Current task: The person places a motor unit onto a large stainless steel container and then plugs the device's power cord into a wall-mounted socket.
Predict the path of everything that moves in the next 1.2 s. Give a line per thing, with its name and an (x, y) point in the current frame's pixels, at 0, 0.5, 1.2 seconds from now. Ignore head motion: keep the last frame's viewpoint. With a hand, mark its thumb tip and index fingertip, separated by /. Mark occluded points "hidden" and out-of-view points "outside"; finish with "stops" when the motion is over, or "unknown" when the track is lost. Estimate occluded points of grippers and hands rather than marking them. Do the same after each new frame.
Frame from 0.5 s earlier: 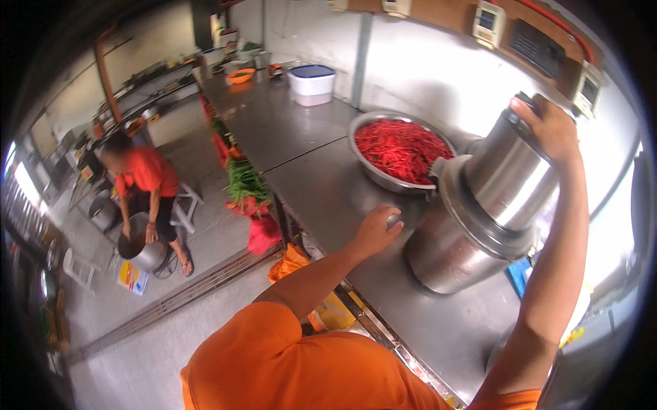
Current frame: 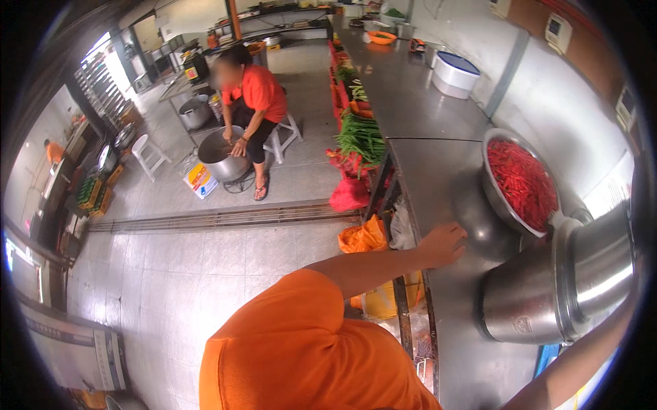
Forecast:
left hand: (462, 249)/(464, 236) (457, 273)/(464, 262) (461, 261)/(481, 262)

